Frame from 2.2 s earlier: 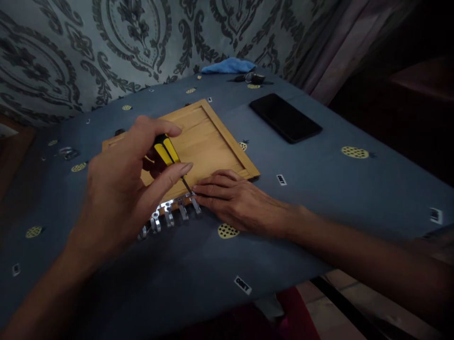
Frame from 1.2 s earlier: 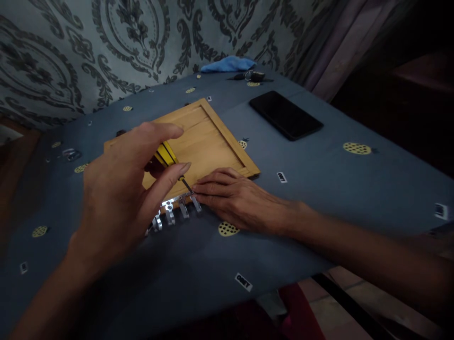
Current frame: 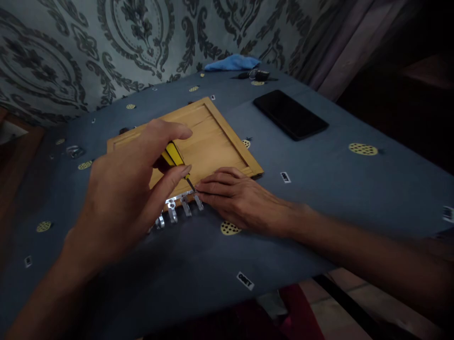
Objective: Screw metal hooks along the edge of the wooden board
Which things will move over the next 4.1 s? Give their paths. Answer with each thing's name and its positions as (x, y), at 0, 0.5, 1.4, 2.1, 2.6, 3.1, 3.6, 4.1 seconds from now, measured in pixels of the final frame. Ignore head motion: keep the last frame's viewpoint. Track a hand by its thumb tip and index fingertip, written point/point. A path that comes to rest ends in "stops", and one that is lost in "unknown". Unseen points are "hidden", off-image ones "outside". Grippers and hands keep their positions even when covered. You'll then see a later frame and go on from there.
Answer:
yellow and black screwdriver: (179, 162) (180, 164) (177, 168) (175, 164) (176, 162) (174, 166) (174, 170) (170, 169)
left hand: (179, 165)/(188, 134) (183, 166)/(190, 137) (181, 168)/(193, 137) (186, 167)/(186, 132) (182, 164)/(186, 130) (182, 168)/(186, 134) (186, 174)/(193, 141) (188, 173)/(184, 134)

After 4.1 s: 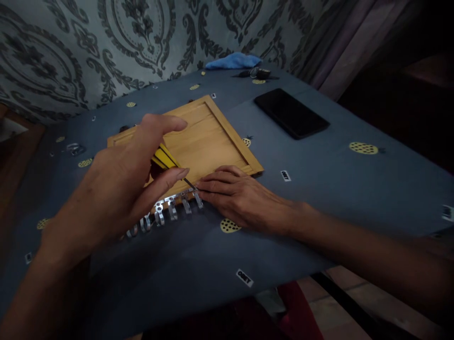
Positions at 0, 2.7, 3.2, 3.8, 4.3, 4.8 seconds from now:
yellow and black screwdriver: (172, 165) (186, 160) (182, 157) (192, 161) (206, 170) (192, 166)
left hand: (189, 169)/(185, 131) (197, 159)/(178, 126) (191, 161)/(191, 114) (197, 73)/(211, 119) (255, 79)/(245, 150) (215, 76)/(214, 115)

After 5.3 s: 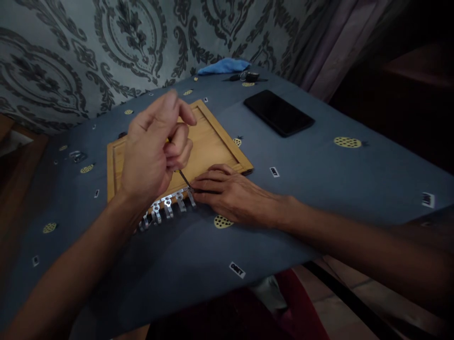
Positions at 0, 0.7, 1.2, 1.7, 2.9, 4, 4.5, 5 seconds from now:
yellow and black screwdriver: (177, 166) (170, 170) (172, 171) (172, 168) (148, 151) (140, 168) (147, 171) (150, 172)
left hand: (174, 86)/(191, 124) (158, 86)/(181, 126) (171, 88)/(185, 132) (170, 87)/(185, 125) (119, 56)/(153, 109) (120, 143)/(114, 144) (140, 163)/(133, 159) (144, 165)/(139, 163)

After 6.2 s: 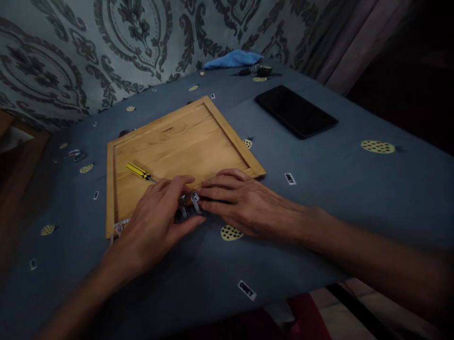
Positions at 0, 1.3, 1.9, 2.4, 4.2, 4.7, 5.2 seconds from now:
left hand: (202, 216)/(195, 189) (125, 186)/(131, 180) (75, 162)/(68, 160) unknown
right hand: (211, 211)/(198, 209) (214, 210)/(183, 213) (225, 204)/(198, 204) (225, 205)/(202, 203) (210, 211)/(195, 208) (209, 212)/(195, 209) (213, 210)/(196, 210)

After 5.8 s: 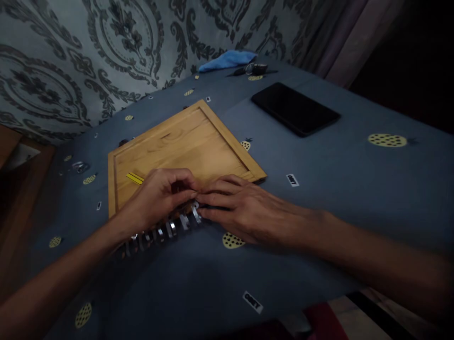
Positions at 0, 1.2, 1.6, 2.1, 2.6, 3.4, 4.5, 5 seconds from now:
left hand: (197, 193)/(195, 196) (199, 221)/(188, 184) (201, 222)/(189, 187) stops
right hand: (211, 218)/(197, 218) (200, 190)/(197, 196) (194, 193)/(190, 199) (198, 185)/(193, 192) (204, 188)/(200, 195) (201, 204)/(195, 205) (197, 207)/(194, 214) (199, 209)/(188, 203)

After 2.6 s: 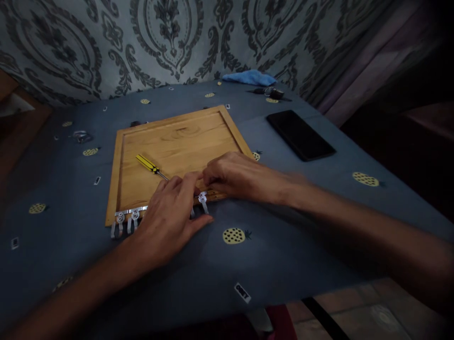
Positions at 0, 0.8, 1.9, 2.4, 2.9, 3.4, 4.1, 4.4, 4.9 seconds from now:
left hand: (206, 214)/(205, 181) (204, 214)/(204, 178) (205, 216)/(206, 179) (205, 216)/(207, 181) (202, 216)/(204, 178) (201, 214)/(204, 179) (209, 213)/(210, 200) stops
right hand: (214, 184)/(208, 190) (214, 197)/(209, 197) (207, 199)/(204, 205) (209, 201)/(202, 194) (223, 212)/(209, 204) (223, 214)/(206, 208) stops

